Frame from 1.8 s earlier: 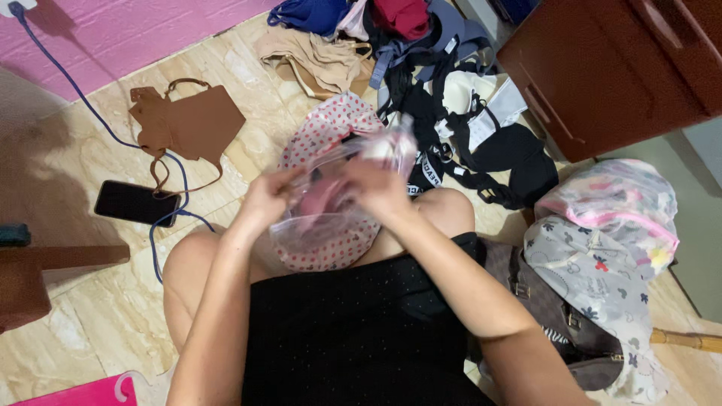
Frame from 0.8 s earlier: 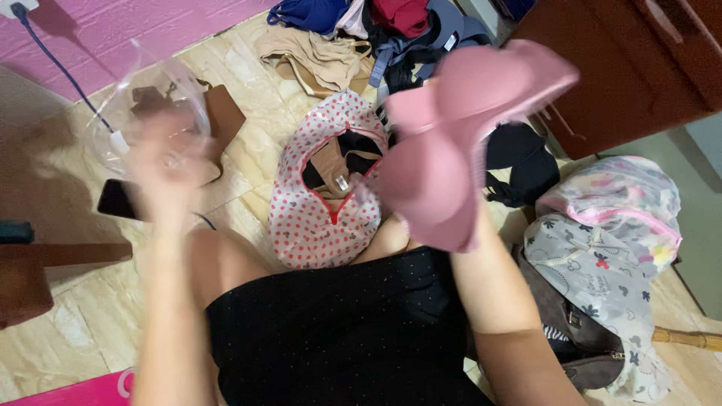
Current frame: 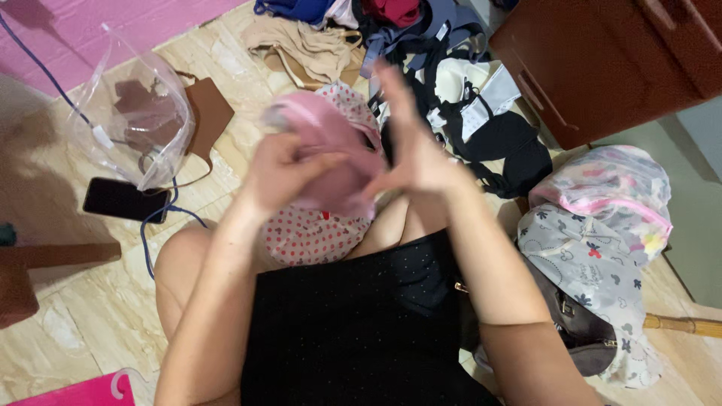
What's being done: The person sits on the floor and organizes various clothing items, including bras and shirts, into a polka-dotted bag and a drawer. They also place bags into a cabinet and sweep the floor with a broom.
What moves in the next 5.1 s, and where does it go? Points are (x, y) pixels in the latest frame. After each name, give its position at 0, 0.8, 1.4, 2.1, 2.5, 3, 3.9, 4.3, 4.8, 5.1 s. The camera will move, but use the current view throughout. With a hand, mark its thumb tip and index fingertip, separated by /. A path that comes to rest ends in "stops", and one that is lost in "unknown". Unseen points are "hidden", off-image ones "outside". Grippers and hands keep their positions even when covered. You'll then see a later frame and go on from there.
polka-dot zip bag: (316, 203) (316, 203) (321, 184) (332, 176) (311, 189) (314, 190) (303, 196) (308, 201) stops
dusty pink bra: (327, 152) (312, 92) (393, 80) (346, 165) (322, 211) stops
black bra with lettered band: (410, 125) (410, 125) (410, 125) (410, 125) (410, 125) (394, 84) (321, 177) stops
white and pale grey bra: (472, 92) (472, 92) (472, 92) (472, 92) (472, 92) (472, 92) (444, 89) (439, 40) (407, 154) (396, 196)
left hand: (334, 157)/(325, 159) (288, 100)/(271, 76) (287, 179)/(287, 162) (323, 189)/(311, 137) (280, 194)/(271, 153) (289, 189)/(288, 141) (284, 196)/(276, 155) (287, 159)/(265, 119) (370, 163)/(374, 158) (381, 148)/(382, 149)
right hand: (368, 190)/(379, 94) (351, 185)/(330, 169) (403, 111)/(386, 107) (301, 210)/(301, 189) (379, 143)/(399, 99) (443, 83)/(425, 77) (419, 139)/(413, 129) (477, 54)/(468, 56) (484, 74)/(500, 60) (399, 200)/(395, 107)

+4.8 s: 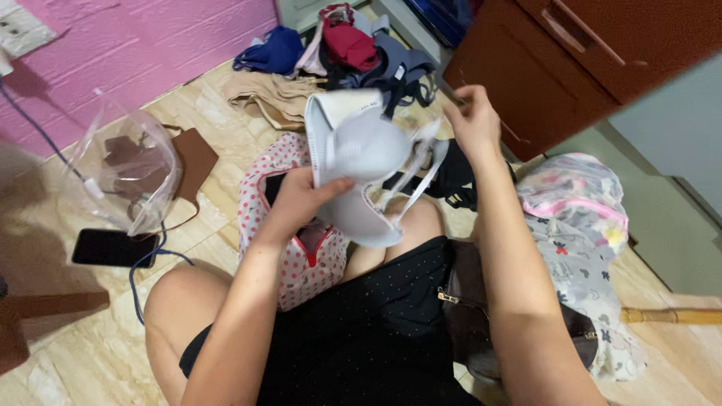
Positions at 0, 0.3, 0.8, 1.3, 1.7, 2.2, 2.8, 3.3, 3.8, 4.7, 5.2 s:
polka-dot zip bag: (291, 226) (291, 226) (291, 226) (291, 226) (291, 226) (296, 217) (280, 213) (278, 213) (278, 213) (289, 225) (302, 211)
white and pale grey bra: (363, 164) (354, 192) (361, 162) (345, 168) (377, 172) (312, 211) (293, 196) (294, 188) hidden hidden hidden
black bra: (453, 175) (453, 175) (453, 175) (453, 175) (453, 175) (453, 175) (453, 175) (439, 162) (328, 162) (304, 217) (304, 215)
left hand: (345, 184)/(349, 180) (353, 169)/(355, 171) (346, 170)/(344, 155) (284, 150)/(295, 142) (287, 179)/(279, 153) (276, 202)/(279, 198) (269, 204)/(273, 192) (285, 187)/(258, 158) (338, 191)/(333, 168) (312, 255)/(281, 266) (352, 244)/(327, 249)
right hand: (438, 101)/(450, 88) (374, 215)/(361, 133) (398, 139)/(382, 98) (366, 171)/(342, 159) (400, 164)/(380, 136) (309, 185)/(307, 172) (308, 221)/(311, 187) (448, 165)/(447, 154) (366, 160)/(355, 136) (323, 229)/(304, 224) (297, 274)/(277, 277)

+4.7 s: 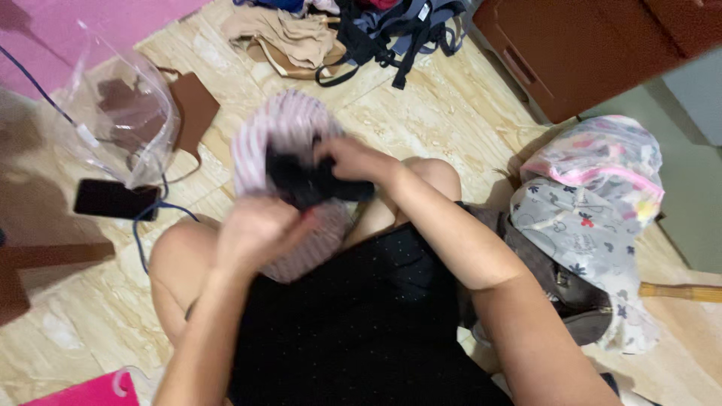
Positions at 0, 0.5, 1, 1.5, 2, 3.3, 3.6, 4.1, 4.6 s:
polka-dot zip bag: (293, 186) (308, 171) (302, 155) (304, 164) (315, 177) stops
light beige bra: (282, 32) (282, 32) (282, 32) (282, 32) (311, 12) (222, 136) (220, 95) hidden hidden
tan bra: (291, 60) (291, 60) (291, 60) (291, 60) (291, 60) (275, 31) outside outside (308, 119)
left hand: (318, 219)/(285, 230) (362, 210)/(334, 215) (302, 185)/(285, 204) (327, 217)/(294, 228) (319, 205)/(310, 204) (194, 126)/(171, 94) (217, 86)/(199, 46) (137, 28)/(122, 23) (266, 104)/(266, 70)
right hand: (330, 191)/(310, 184) (303, 237)/(282, 239) (308, 134)/(289, 127) (313, 92)/(329, 74) (364, 18)/(370, 12) (303, 31)/(302, 27) outside (385, 23)/outside (316, 146)/(290, 90)

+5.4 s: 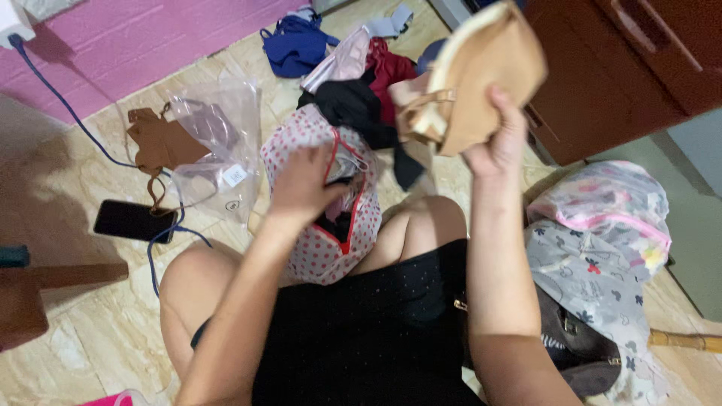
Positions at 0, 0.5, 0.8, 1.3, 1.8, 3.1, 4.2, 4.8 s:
polka-dot zip bag: (327, 197) (314, 191) (317, 184) (294, 195) (302, 196) (289, 199) (287, 199) (275, 198)
light beige bra: (451, 62) (456, 82) hidden hidden hidden hidden hidden hidden
tan bra: (485, 85) (537, 93) (345, 211) (302, 209) (299, 194) stops
black bra: (355, 111) (355, 111) (355, 111) (355, 111) (357, 114) (351, 122) (336, 198) (321, 209)
red bra: (389, 77) (389, 77) (389, 77) (389, 77) (389, 77) (389, 77) (389, 77) (355, 54)
left hand: (348, 189)/(334, 143) (288, 166)/(288, 160) (321, 186)/(326, 179) (285, 183)/(288, 191) (299, 192)/(299, 192) (344, 257)/(337, 239) (360, 242)/(345, 235) (306, 204)/(291, 206)
right hand: (492, 95)/(486, 74) (537, 117)/(541, 105) (334, 158)/(335, 152) (295, 207)/(299, 198) (374, 111)/(382, 113) (353, 141)/(352, 119) (302, 238)/(287, 220) (371, 73)/(376, 32)

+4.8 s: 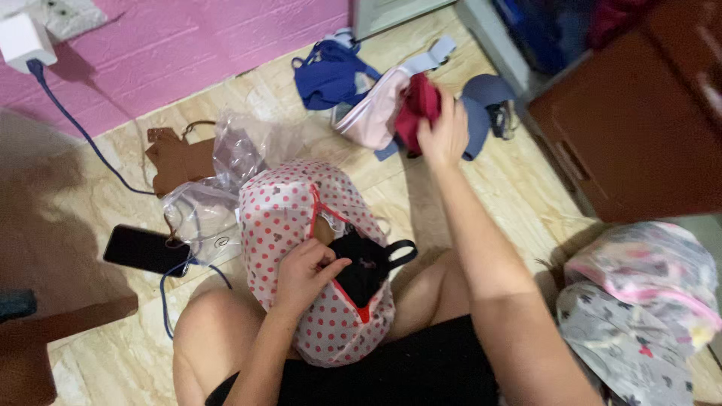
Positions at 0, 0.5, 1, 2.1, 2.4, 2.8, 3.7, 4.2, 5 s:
polka-dot zip bag: (316, 259) (314, 254) (315, 263) (322, 298) (322, 298) (322, 298) (332, 273) (314, 238) (293, 224)
red bra: (417, 111) (375, 129) (255, 112) (222, 190) stops
royal blue bra: (331, 76) (341, 86) hidden (212, 110) stops
pale pink bra with grey band: (375, 111) (375, 111) (375, 111) (376, 199) (375, 216) (392, 238) (356, 252) (323, 223) (323, 223)
slate blue and black bra: (483, 111) (483, 111) (483, 111) (483, 111) (483, 111) (483, 111) (483, 111) (483, 111) (471, 130)
left hand: (346, 264)/(329, 265) (351, 266)/(330, 265) (348, 265)/(330, 268) (388, 223)/(301, 174) (362, 205)/(340, 172) (342, 270)/(293, 215) (322, 258)/(322, 252) (302, 241)/(307, 212) (271, 223)/(269, 201)
right hand: (422, 121)/(434, 80) (355, 116)/(350, 96) (282, 42)/(291, 37) (407, 187)/(405, 158) (415, 202)/(404, 174) (388, 223)/(380, 188) (304, 256)/(302, 242) (399, 169)/(385, 156) (477, 145)/(481, 114)

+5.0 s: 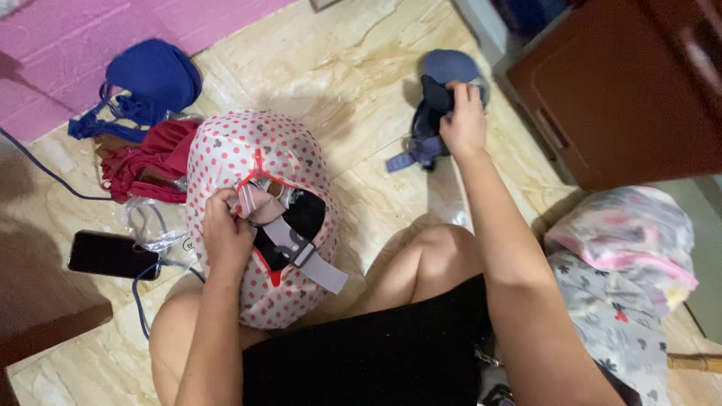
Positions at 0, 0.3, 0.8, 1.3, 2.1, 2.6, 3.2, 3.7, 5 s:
polka-dot zip bag: (262, 214) (278, 237) (278, 237) (278, 237) (275, 207) (337, 272) (356, 268) (344, 265) (346, 247)
slate blue and black bra: (442, 104) (456, 169) (373, 190) (275, 160) (416, 142) (396, 159) (335, 272) (361, 273) (369, 271)
left hand: (239, 215)/(233, 192) (325, 233)/(291, 164) (352, 229)/(362, 194) (267, 201)/(276, 170) (344, 244)/(331, 235) (381, 321)/(379, 317) (358, 351)/(338, 350) (355, 353)/(336, 353) (355, 263)/(366, 240)
right hand: (448, 120)/(451, 86) (500, 181)/(479, 149) (387, 241)/(373, 229) (409, 192)/(372, 169) (439, 168)/(442, 135) (431, 196)/(419, 162) (358, 262)/(337, 231) (373, 283)/(358, 266) (400, 275)/(393, 253)

